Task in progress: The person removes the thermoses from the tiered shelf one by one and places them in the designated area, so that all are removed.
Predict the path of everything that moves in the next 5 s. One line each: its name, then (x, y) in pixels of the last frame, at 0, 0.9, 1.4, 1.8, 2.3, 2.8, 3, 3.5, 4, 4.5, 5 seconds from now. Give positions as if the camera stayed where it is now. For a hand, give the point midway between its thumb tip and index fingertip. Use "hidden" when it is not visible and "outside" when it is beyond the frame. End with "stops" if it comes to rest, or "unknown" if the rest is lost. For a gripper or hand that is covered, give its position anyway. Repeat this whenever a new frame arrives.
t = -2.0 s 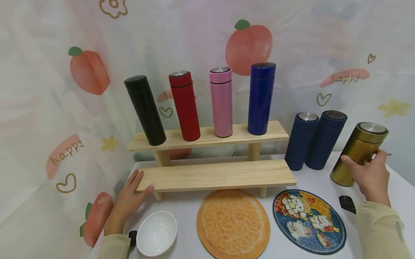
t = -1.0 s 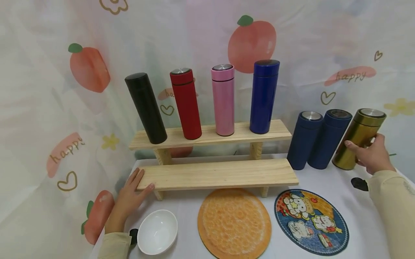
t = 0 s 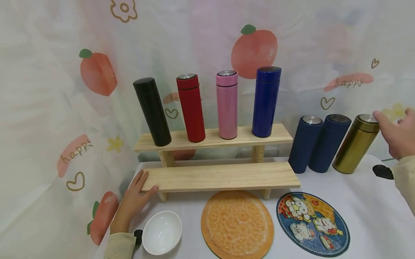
glossy royal blue thermos: (266, 102) (266, 102) (266, 102) (267, 102) (267, 102) (270, 103) (275, 104) (294, 102) (316, 107) (333, 117) (334, 134)
right hand: (399, 113) (337, 80) (293, 84) (276, 88) (275, 94) (281, 97) (284, 100) (304, 98) (326, 102) (344, 111) (346, 127)

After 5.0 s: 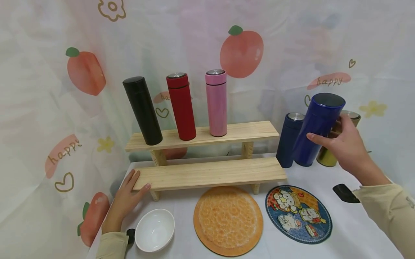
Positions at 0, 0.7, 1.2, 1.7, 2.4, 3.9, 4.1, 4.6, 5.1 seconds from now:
glossy royal blue thermos: (316, 129) (310, 143) (304, 152) (302, 154) (303, 155) (286, 143) stops
right hand: (327, 122) (320, 138) (314, 145) (312, 147) (314, 148) (304, 104) (294, 104) (270, 107) (251, 109)

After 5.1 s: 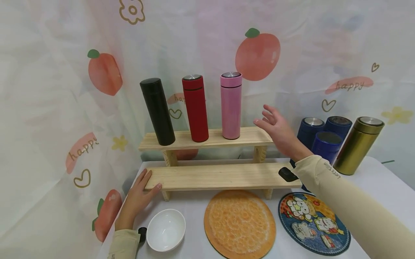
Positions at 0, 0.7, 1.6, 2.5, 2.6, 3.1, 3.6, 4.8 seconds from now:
pink thermos: (231, 106) (231, 106) (231, 105) (237, 109) (241, 109) (265, 112) (286, 123) (359, 137)
right hand: (266, 112) (254, 109) (238, 102) (244, 97) (248, 95) (273, 97) (296, 105) (374, 116)

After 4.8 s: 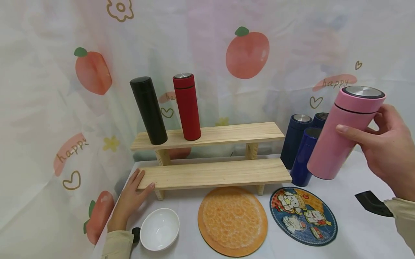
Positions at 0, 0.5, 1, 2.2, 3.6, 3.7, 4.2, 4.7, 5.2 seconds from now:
pink thermos: (342, 133) (359, 140) (362, 148) (338, 155) (333, 154) stops
right hand: (356, 113) (371, 120) (373, 128) (342, 141) (337, 142) (338, 143) (348, 138) (366, 128) (353, 118)

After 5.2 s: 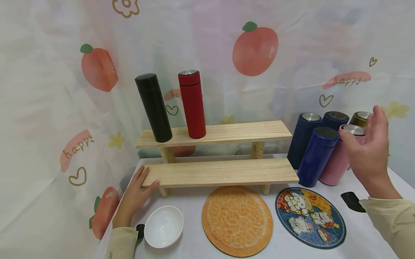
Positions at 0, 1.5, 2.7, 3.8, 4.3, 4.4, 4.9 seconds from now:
right hand: (366, 118) (291, 112) (231, 105) (198, 97) (200, 101) (200, 101) (200, 107)

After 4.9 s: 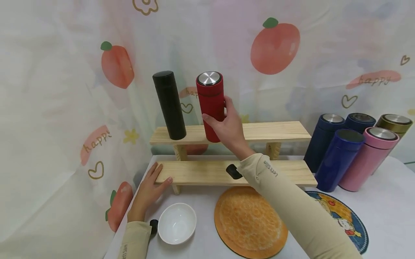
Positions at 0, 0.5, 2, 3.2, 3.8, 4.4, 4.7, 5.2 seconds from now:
red thermos: (212, 107) (226, 111) (326, 140) (382, 147) (414, 151) outside outside outside
right hand: (217, 106) (231, 111) (331, 136) (389, 142) outside outside outside outside

